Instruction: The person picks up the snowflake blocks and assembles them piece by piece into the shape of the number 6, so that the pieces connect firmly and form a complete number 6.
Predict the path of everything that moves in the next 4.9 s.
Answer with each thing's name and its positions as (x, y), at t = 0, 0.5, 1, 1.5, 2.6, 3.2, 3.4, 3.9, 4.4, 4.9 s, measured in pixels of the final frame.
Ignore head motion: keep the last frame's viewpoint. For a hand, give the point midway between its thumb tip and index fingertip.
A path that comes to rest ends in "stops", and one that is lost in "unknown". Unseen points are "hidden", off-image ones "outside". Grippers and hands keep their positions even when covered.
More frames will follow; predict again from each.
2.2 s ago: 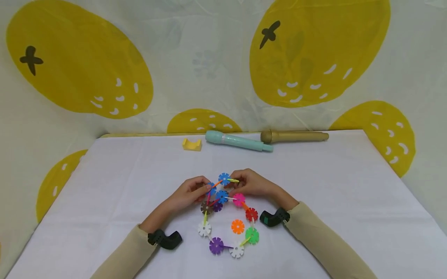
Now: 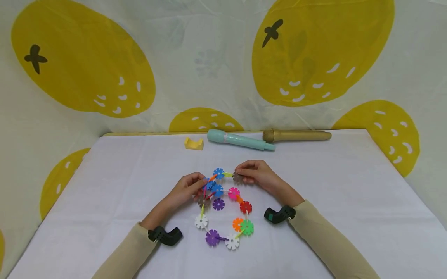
right hand: (241, 171) (240, 173) (240, 176) (238, 175) (251, 201) (246, 212) (248, 212) (242, 219) (242, 223) (241, 224)

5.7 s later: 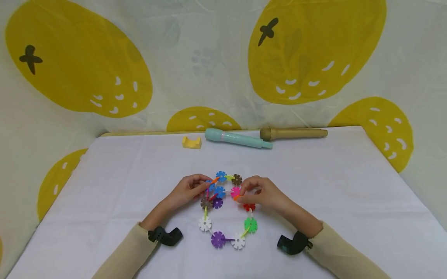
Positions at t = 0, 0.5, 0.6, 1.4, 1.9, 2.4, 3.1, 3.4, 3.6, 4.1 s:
multicolored snowflake block chain: (227, 211) (228, 210) (229, 210) (235, 207) (235, 210) (236, 215) stops
brown snowflake block: (237, 180) (236, 176) (237, 176) (240, 171) (241, 175) (237, 177) stops
orange snowflake block: (239, 198) (245, 180) (246, 179) (250, 175) (251, 175) (247, 174) (246, 178) (246, 179) (246, 176) (247, 175)
left hand: (214, 184) (214, 183) (215, 182) (219, 182) (220, 185) (224, 180) stops
right hand: (244, 199) (252, 180) (253, 179) (257, 176) (257, 176) (254, 176) (252, 179) (252, 180) (252, 179) (251, 176)

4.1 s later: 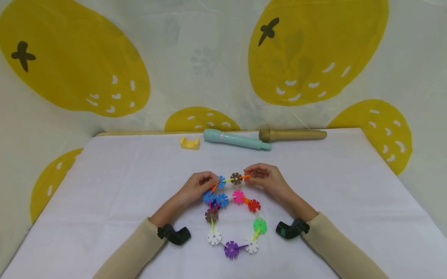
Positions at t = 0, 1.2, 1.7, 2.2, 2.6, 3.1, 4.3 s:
multicolored snowflake block chain: (234, 217) (225, 222) (213, 223) (212, 224) (208, 229) (208, 226) (210, 222)
brown snowflake block: (236, 178) (224, 183) (214, 182) (214, 183) (215, 188) (213, 183) (212, 180)
orange snowflake block: (246, 177) (234, 181) (223, 180) (223, 181) (224, 186) (222, 181) (221, 177)
purple snowflake block: (214, 206) (214, 206) (214, 206) (214, 206) (212, 209) (220, 201) (232, 180)
left hand: (223, 183) (212, 188) (201, 186) (201, 187) (201, 190) (200, 187) (200, 184)
right hand: (250, 178) (236, 200) (222, 201) (222, 205) (219, 210) (224, 203) (236, 174)

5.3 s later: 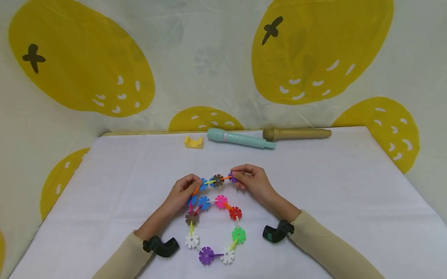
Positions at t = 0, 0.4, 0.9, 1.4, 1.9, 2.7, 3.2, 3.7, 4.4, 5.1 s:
multicolored snowflake block chain: (214, 220) (215, 220) (212, 220) (210, 214) (209, 211) (211, 214) (212, 215) stops
brown snowflake block: (218, 181) (216, 180) (209, 183) (200, 179) (198, 178) (203, 181) (205, 183) (205, 185) stops
orange snowflake block: (226, 178) (224, 177) (215, 179) (205, 173) (205, 173) (209, 176) (210, 178) (211, 179) stops
purple snowflake block: (234, 177) (230, 175) (221, 176) (212, 168) (211, 168) (215, 172) (217, 173) stops
blue snowflake block: (212, 182) (212, 182) (212, 182) (212, 182) (214, 183) (226, 176) stops
right hand: (236, 174) (235, 171) (226, 172) (220, 178) (218, 183) (231, 178) stops

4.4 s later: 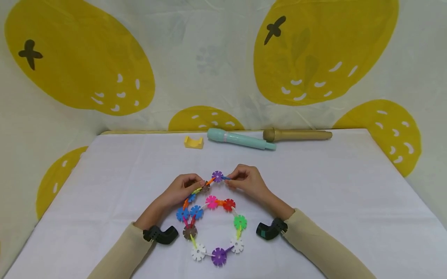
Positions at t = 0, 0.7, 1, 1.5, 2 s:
multicolored snowflake block chain: (212, 219) (213, 219) (214, 218) (222, 210) (235, 190)
brown snowflake block: (205, 187) (206, 187) (208, 184) (222, 174) (244, 161)
orange snowflake block: (211, 181) (212, 182) (214, 179) (229, 171) (251, 158)
purple snowflake block: (217, 177) (219, 177) (222, 175) (236, 167) (258, 158)
blue snowflake block: (226, 178) (228, 178) (231, 176) (245, 170) (266, 161)
left hand: (208, 186) (209, 186) (207, 179) (206, 176) (214, 184)
right hand: (231, 182) (231, 182) (234, 179) (248, 172) (269, 162)

